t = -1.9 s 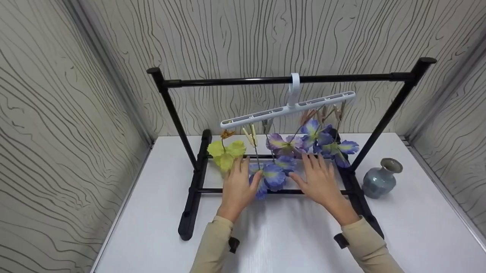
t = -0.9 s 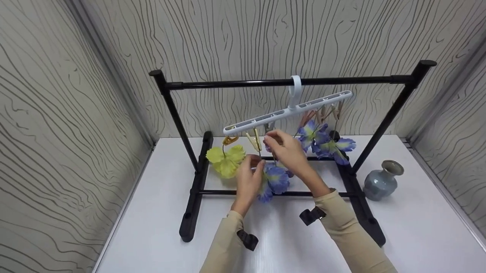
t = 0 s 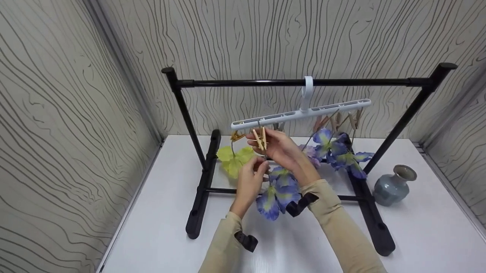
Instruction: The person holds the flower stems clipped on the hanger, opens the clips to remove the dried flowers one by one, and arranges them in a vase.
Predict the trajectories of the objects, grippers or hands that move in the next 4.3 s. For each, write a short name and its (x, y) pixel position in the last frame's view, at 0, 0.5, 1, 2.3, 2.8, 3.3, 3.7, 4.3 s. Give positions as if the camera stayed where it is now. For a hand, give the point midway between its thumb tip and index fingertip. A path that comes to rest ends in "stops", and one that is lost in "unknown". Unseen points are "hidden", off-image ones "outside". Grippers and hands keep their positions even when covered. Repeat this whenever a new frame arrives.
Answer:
large blue iris flower: (275, 199) (269, 203) (271, 203) (259, 203) (246, 177) (271, 166) (283, 154) (337, 125)
cream clip: (260, 140) (260, 140) (263, 137) (256, 128) stops
left hand: (274, 170) (274, 171) (275, 171) (273, 181) (280, 189) (264, 167) (238, 146) (239, 139)
right hand: (265, 135) (263, 135) (268, 132) (281, 164) (287, 189) (304, 200) (322, 202) (355, 200)

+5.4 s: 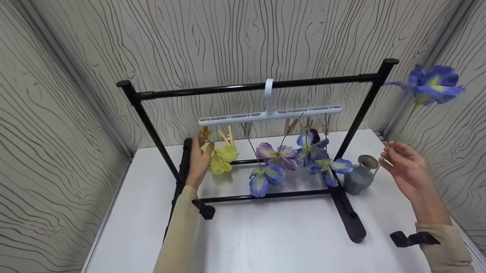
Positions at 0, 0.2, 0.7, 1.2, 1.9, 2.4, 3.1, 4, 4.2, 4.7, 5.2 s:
large blue iris flower: (433, 86) (453, 92) (460, 104) (451, 110) (451, 126) (451, 132) (433, 146) (387, 160) stops
yellow iris flower: (222, 158) (222, 165) (217, 169) (217, 173) (220, 178) (220, 179) (219, 181) (222, 186) (224, 188) (231, 192) (233, 201)
left hand: (213, 143) (218, 147) (213, 157) (213, 163) (215, 166) (216, 166) (216, 168) (218, 170) (218, 171) (222, 173) (225, 176)
right hand: (394, 154) (401, 151) (404, 150) (398, 153) (394, 157) (397, 158) (382, 169) (309, 192) (294, 186) (253, 166) (231, 159)

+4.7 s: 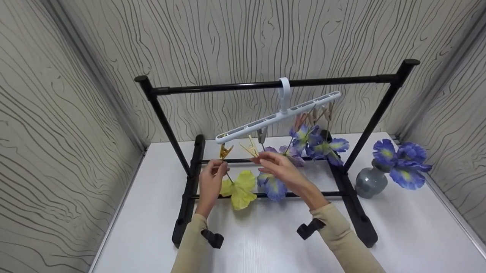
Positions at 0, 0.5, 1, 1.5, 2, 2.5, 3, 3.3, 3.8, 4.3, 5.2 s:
yellow iris flower: (240, 189) (242, 198) (245, 202) (248, 205) (241, 211) (241, 215) (241, 216) (240, 217) (241, 210) (240, 216) (231, 213)
orange clip: (225, 152) (225, 152) (225, 154) (223, 153) (223, 152) (230, 147) (231, 149) (235, 151) (237, 156) (239, 158) (245, 169)
left hand: (232, 170) (235, 173) (238, 176) (240, 176) (237, 177) (238, 179) (239, 178) (240, 178) (246, 175) (251, 178) (254, 188)
right hand: (263, 165) (241, 156) (238, 152) (233, 152) (233, 149) (237, 149) (239, 149) (241, 153) (242, 162) (247, 163) (259, 179)

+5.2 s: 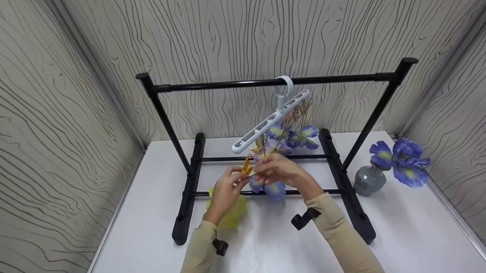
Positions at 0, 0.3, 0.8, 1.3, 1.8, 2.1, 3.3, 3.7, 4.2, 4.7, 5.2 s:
yellow iris flower: (232, 210) (209, 180) (238, 181) (250, 145) (267, 153) (271, 169) (397, 88) (439, 93) (475, 126) (477, 121) (480, 134)
orange clip: (247, 166) (238, 161) (229, 155) (225, 153) (226, 155) (228, 156) (225, 159) (227, 160) (226, 160) (226, 160) (226, 152)
left hand: (255, 185) (248, 179) (241, 172) (236, 171) (235, 173) (237, 174) (234, 165) (240, 168) (238, 169) (239, 169) (239, 162)
right hand: (260, 177) (264, 184) (284, 183) (313, 188) (332, 203) (342, 213) (377, 167) (380, 164) (395, 155) (408, 154) (418, 159)

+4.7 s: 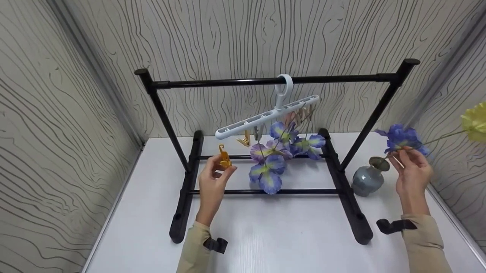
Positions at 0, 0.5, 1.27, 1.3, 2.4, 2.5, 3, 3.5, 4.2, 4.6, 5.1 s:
yellow iris flower: (475, 124) (478, 137) (482, 134) (482, 134) (481, 145) (479, 146) (470, 163) (468, 165) (458, 155) (444, 156) (444, 156)
orange clip: (225, 159) (225, 151) (221, 139) (221, 139) (225, 144) (225, 145) (226, 149) (221, 147) (223, 147) (220, 145) (221, 142)
left hand: (238, 168) (237, 161) (233, 148) (233, 148) (237, 148) (237, 149) (238, 158) (233, 156) (236, 155) (233, 153) (233, 147)
right hand: (406, 155) (416, 160) (408, 164) (408, 164) (403, 165) (401, 166) (396, 168) (393, 168) (393, 169) (393, 178) (376, 183)

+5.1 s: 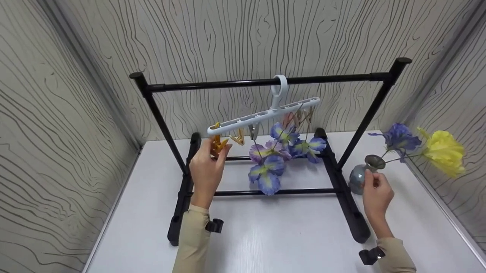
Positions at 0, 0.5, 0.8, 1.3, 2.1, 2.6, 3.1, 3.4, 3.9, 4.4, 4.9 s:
blue iris flower: (267, 175) (267, 175) (267, 175) (267, 175) (267, 175) (273, 177) (274, 192) (273, 199) (265, 207) (256, 216) (247, 213)
orange clip: (218, 143) (219, 149) (222, 152) (239, 194) hidden hidden hidden hidden hidden hidden hidden
grey clip: (254, 132) (254, 132) (254, 132) (254, 132) (254, 132) (254, 132) (262, 139) (260, 138) (253, 137) (252, 135) (248, 132)
left hand: (230, 148) (232, 155) (233, 157) (232, 161) (263, 165) (269, 161) (273, 167) (274, 169) (272, 170) (267, 180) (263, 179)
right hand: (373, 181) (367, 186) (363, 185) (354, 181) (297, 155) (278, 138) (272, 137) (270, 137) (266, 135) (265, 132) (261, 130)

